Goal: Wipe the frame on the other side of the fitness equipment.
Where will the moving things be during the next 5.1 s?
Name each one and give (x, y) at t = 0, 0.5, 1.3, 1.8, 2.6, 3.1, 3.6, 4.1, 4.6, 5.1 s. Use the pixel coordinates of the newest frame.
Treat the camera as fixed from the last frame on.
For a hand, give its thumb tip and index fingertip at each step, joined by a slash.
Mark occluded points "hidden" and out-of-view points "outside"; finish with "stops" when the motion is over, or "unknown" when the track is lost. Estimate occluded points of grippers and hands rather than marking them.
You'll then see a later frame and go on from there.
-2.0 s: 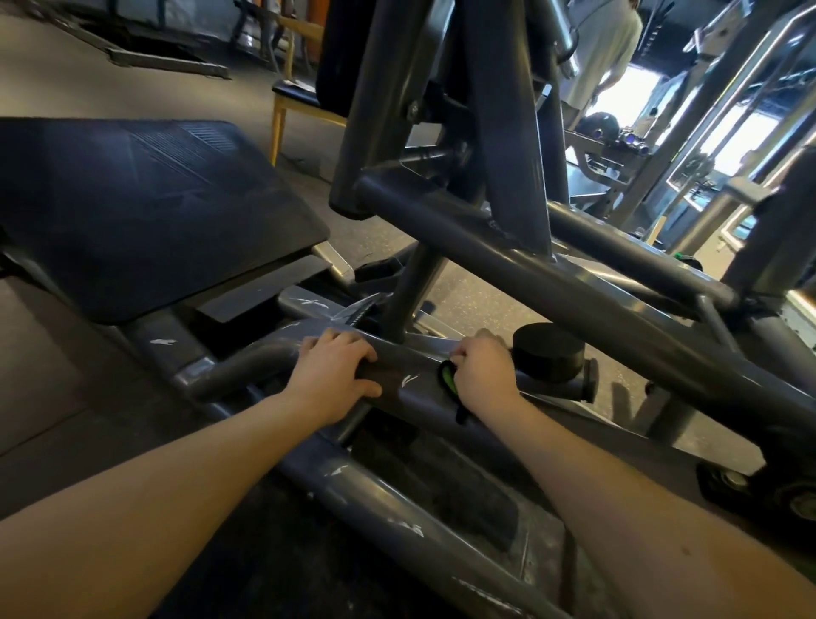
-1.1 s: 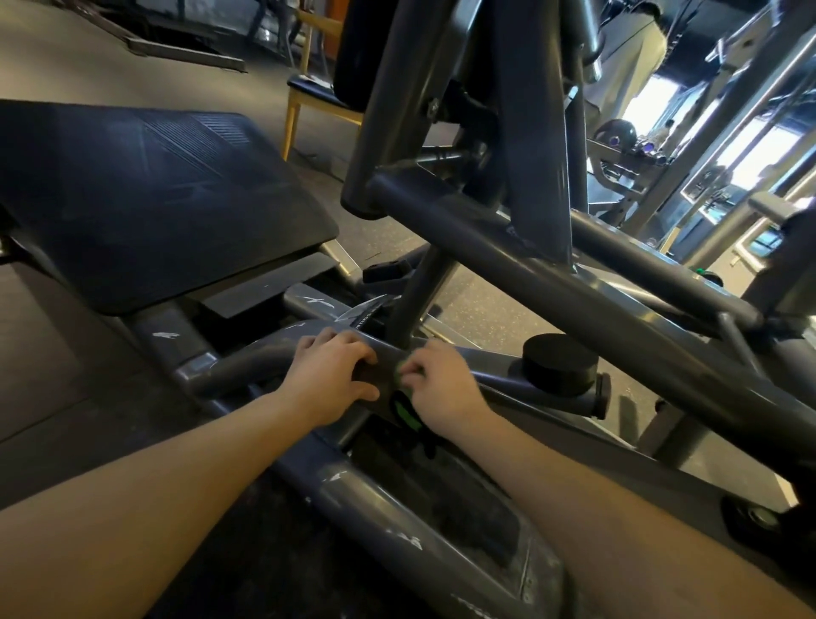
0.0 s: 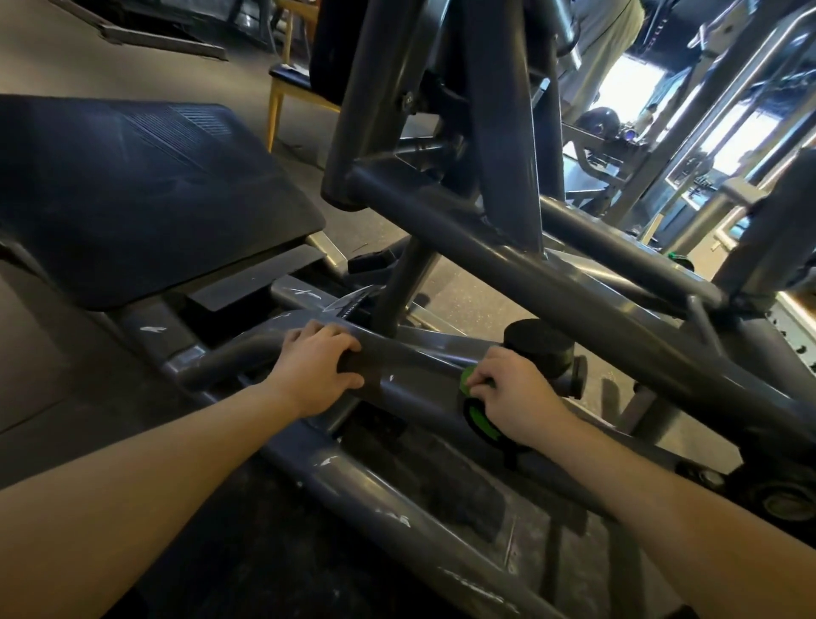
green and black cleaning cloth: (481, 413) (489, 415) (384, 379) (378, 382) (374, 379) (413, 383) (362, 353) (472, 382) (485, 398) (324, 351)
left hand: (364, 370)/(365, 336) (360, 370)/(361, 336) (346, 367)/(356, 335) (336, 360)/(344, 331) (315, 352)/(323, 329) (323, 353)/(326, 338) (325, 339)/(336, 330) (394, 365)/(407, 347) (398, 368)/(412, 350) (323, 329)/(336, 327)
right hand: (472, 384)/(467, 390) (483, 387)/(481, 395) (384, 373)/(377, 373) (378, 358)/(371, 356) (376, 398)/(369, 388) (404, 398)/(408, 360) (359, 380)/(372, 359) (457, 380)/(483, 383) (461, 414)/(481, 394) (331, 346)/(338, 328)

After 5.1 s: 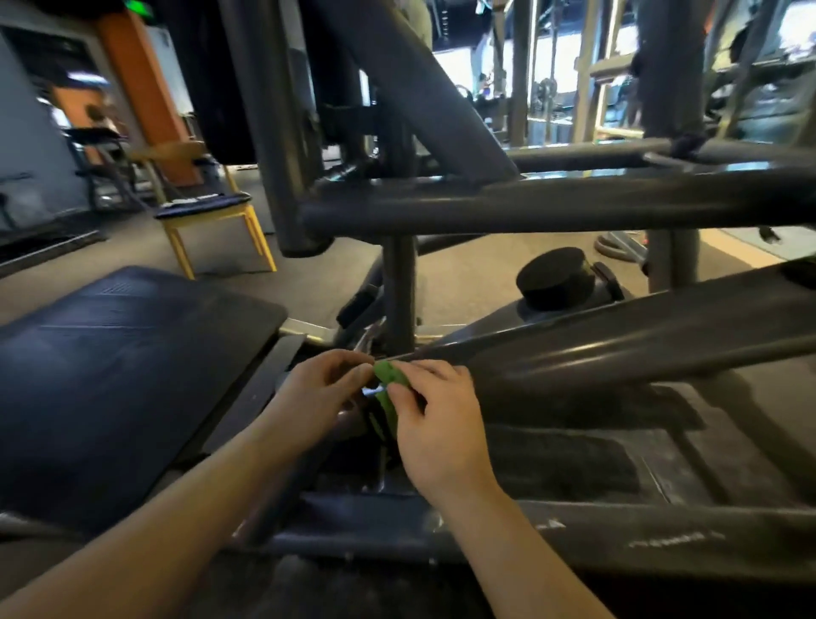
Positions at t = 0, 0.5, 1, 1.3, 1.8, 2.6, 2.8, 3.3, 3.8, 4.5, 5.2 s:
green and black cleaning cloth: (386, 391) (324, 435) (350, 385) (361, 381) (331, 377) (341, 387) (362, 371) (372, 360) (383, 350) (338, 387) (322, 438)
left hand: (370, 371)/(379, 362) (324, 406)/(324, 393) (340, 363)/(339, 349) (360, 372)/(365, 352) (331, 381)/(337, 381) (335, 392)/(348, 382) (354, 372)/(364, 367) (365, 360)/(372, 357) (374, 350)/(380, 345) (330, 388)/(339, 383) (322, 451)/(328, 440)
right hand: (393, 377)/(386, 357) (317, 416)/(315, 407) (404, 414)/(409, 384) (394, 410)/(408, 375) (385, 399)/(390, 377) (391, 398)/(394, 378) (387, 392)/(390, 374) (376, 369)/(387, 367) (394, 360)/(389, 350) stops

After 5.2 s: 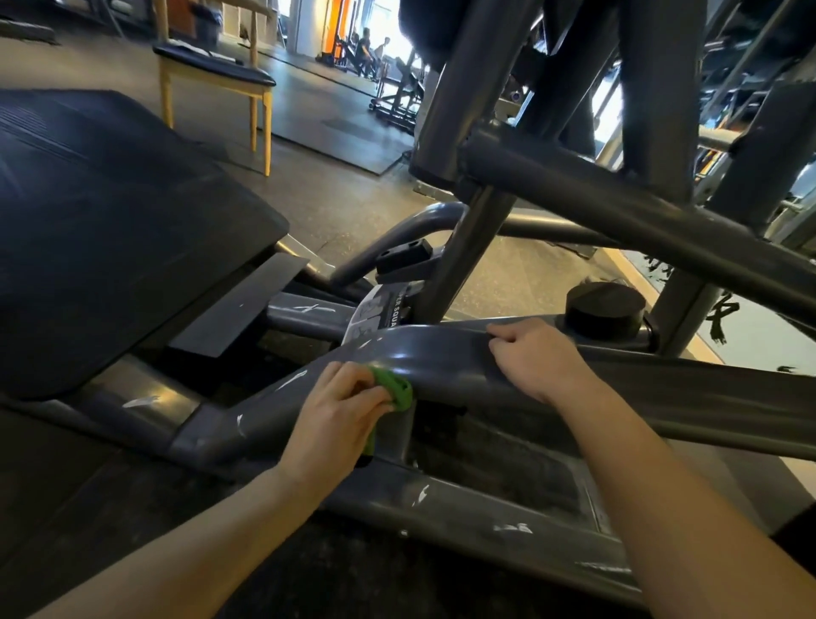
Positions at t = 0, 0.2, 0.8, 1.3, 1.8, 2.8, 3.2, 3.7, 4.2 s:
green and black cleaning cloth: (393, 392) (415, 389) (413, 332) (415, 322) (323, 348) (332, 350) (352, 334) (243, 410) (277, 386)
left hand: (391, 406)/(398, 396) (403, 408)/(406, 398) (407, 335)/(412, 329) (409, 334)/(416, 331) (325, 355)/(325, 353) (327, 348)/(328, 344) (341, 334)/(346, 334) (235, 409)/(239, 408) (269, 356)/(282, 355)
right hand: (497, 336)/(484, 325) (499, 338)/(486, 323) (477, 336)/(474, 330) (424, 329)/(416, 340) (411, 340)/(405, 326) (390, 334)/(392, 318) (389, 336)/(390, 319) (389, 335)/(387, 317) (260, 386)/(263, 362)

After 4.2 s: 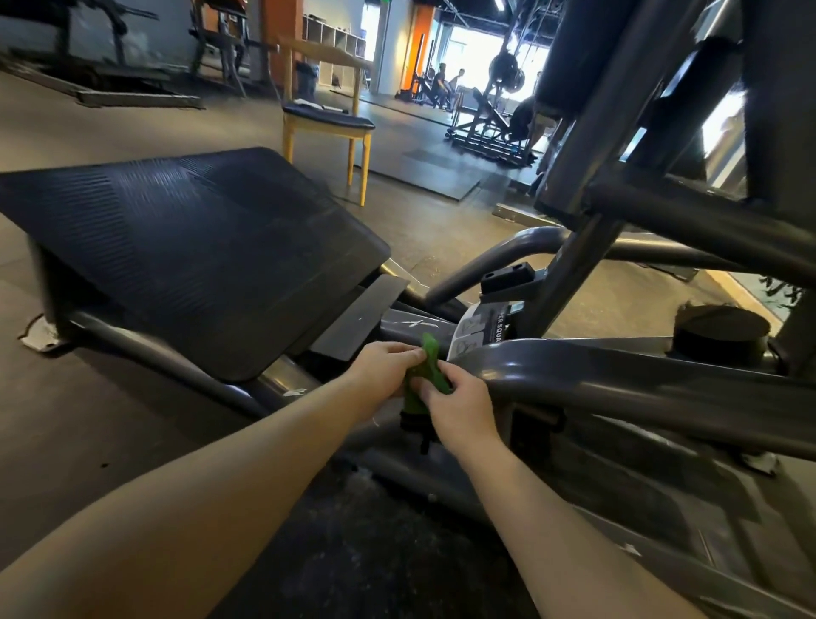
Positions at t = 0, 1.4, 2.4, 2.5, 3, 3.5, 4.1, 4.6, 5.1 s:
green and black cleaning cloth: (426, 380) (434, 370) (452, 357) (442, 362) (407, 391) (392, 387) (382, 400) (382, 408) (386, 394)
left hand: (418, 356)/(424, 357) (388, 411)/(384, 391) (387, 411)/(384, 392) (388, 413)/(383, 395) (386, 414)/(382, 395) (378, 419)/(374, 399) (363, 426)/(365, 411) (374, 424)/(376, 407) (377, 402)/(375, 398)
right hand: (418, 378)/(418, 360) (437, 367)/(442, 373) (442, 353)/(454, 350) (440, 353)/(451, 349) (413, 382)/(397, 378) (392, 384)/(401, 373) (386, 404)/(388, 398) (390, 406)/(384, 399) (419, 413)/(425, 422)

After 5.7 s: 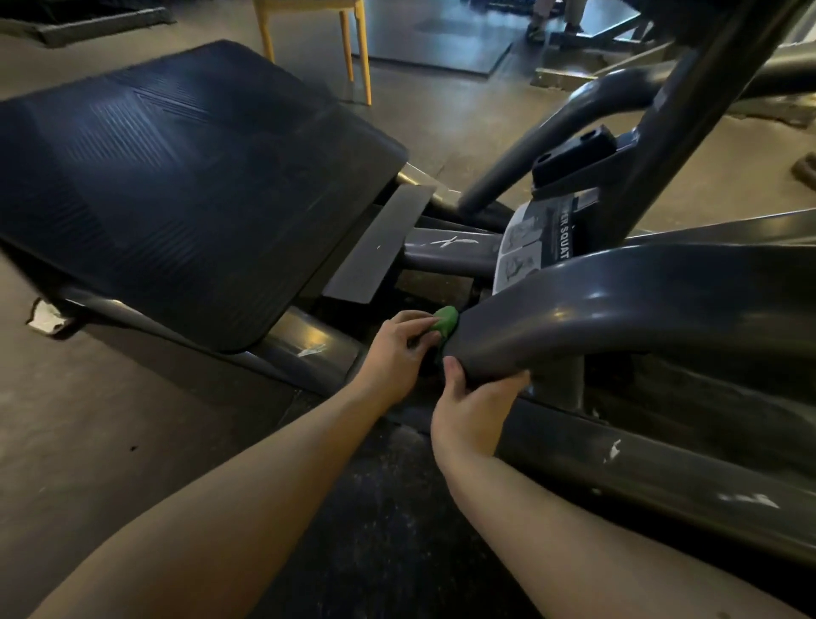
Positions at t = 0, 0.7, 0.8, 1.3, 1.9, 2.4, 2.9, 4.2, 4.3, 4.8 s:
green and black cleaning cloth: (442, 323) (412, 355) (406, 351) (410, 358) (406, 350) (413, 351) (405, 356) (379, 394) (376, 394) (403, 343)
left hand: (434, 334)/(436, 318) (407, 365)/(410, 354) (399, 363)/(400, 349) (408, 370)/(410, 358) (401, 359)/(403, 351) (404, 371)/(411, 350) (400, 374)/(405, 351) (379, 393)/(374, 378) (371, 389)/(367, 376) (391, 355)/(399, 343)
right hand: (445, 355)/(514, 353) (444, 361)/(519, 357) (442, 360)/(517, 358) (445, 363)/(516, 358) (444, 361)/(517, 357) (440, 361)/(516, 355) (441, 360)/(516, 355) (452, 372)/(504, 350) (450, 372)/(504, 351) (428, 363)/(489, 360)

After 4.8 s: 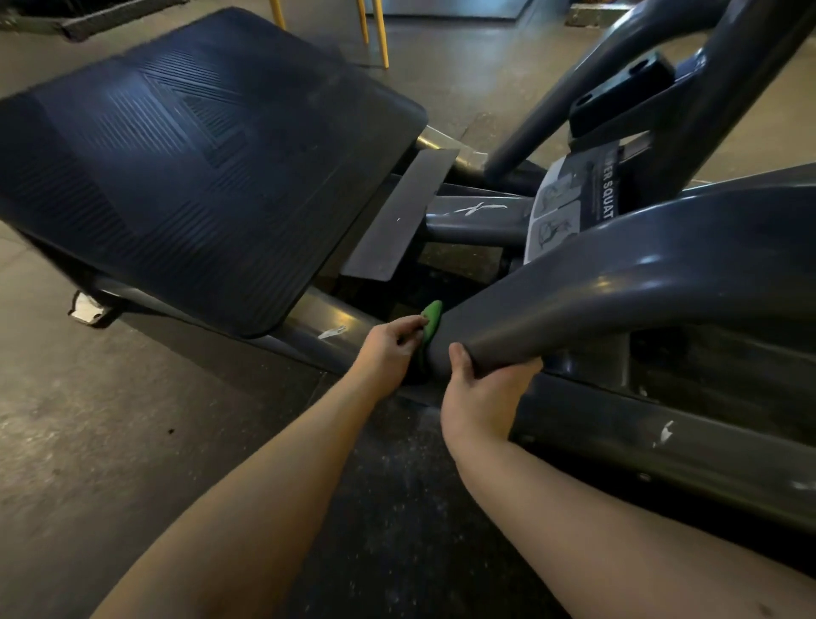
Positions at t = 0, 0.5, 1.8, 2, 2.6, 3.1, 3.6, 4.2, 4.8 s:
green and black cleaning cloth: (430, 320) (436, 316) (352, 332) (345, 312) (331, 295) (341, 305) (361, 312) (319, 311) (366, 314)
left hand: (418, 334)/(425, 320) (420, 331)/(428, 314) (338, 352)/(344, 347) (334, 316)/(342, 315) (319, 301)/(325, 303) (328, 320)/(337, 315) (348, 320)/(358, 315) (302, 323)/(312, 317) (353, 321)/(361, 318)
right hand: (456, 342)/(525, 337) (455, 346)/(517, 342) (429, 354)/(493, 356) (429, 357)/(491, 357) (430, 359)/(494, 358) (424, 355)/(491, 354) (430, 355)/(494, 352) (424, 356)/(487, 352) (432, 354)/(491, 358)

